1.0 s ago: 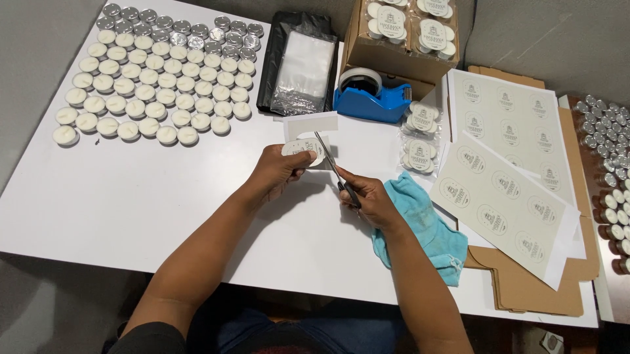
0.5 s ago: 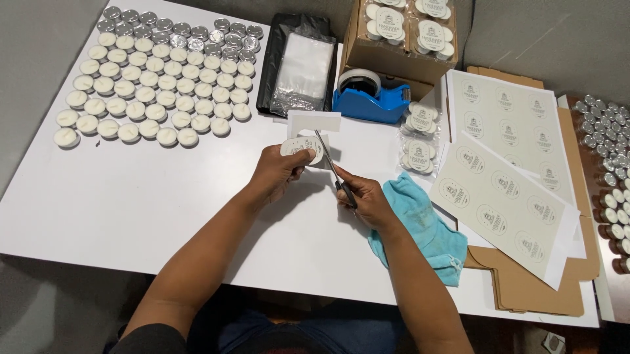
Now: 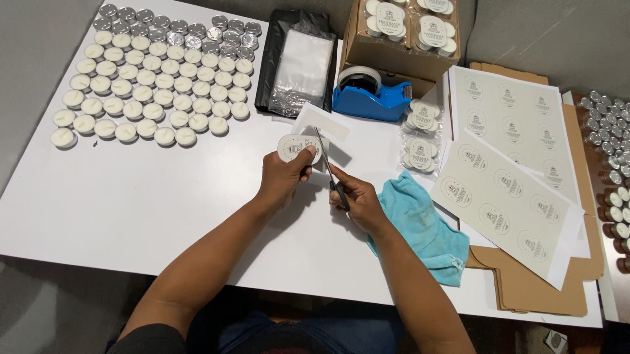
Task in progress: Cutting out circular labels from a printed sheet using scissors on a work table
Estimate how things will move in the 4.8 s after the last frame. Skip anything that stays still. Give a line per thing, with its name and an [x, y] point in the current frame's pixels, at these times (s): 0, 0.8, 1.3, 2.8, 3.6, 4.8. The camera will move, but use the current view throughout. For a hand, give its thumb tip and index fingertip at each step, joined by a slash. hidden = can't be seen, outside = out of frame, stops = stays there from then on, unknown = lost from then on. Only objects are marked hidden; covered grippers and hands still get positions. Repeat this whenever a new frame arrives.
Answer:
black-handled scissors: [333, 175] [333, 175] [336, 175] [359, 167] [504, 202] [500, 212]
round printed labels: [298, 148] [298, 148] [302, 150] [298, 146] [274, 144] [279, 146]
white paper label border: [320, 130] [322, 134] [321, 138] [313, 176] [313, 176] [309, 181]
left hand: [316, 147]/[312, 155] [316, 150]/[312, 154] [318, 157]/[313, 160] [304, 156]/[303, 156] [265, 150]/[269, 140] [272, 151]/[272, 142]
right hand: [329, 194]/[330, 167] [331, 193]/[330, 167] [335, 193]/[333, 168] [352, 184]/[353, 163] [500, 221]/[509, 216] [332, 182]/[336, 183]

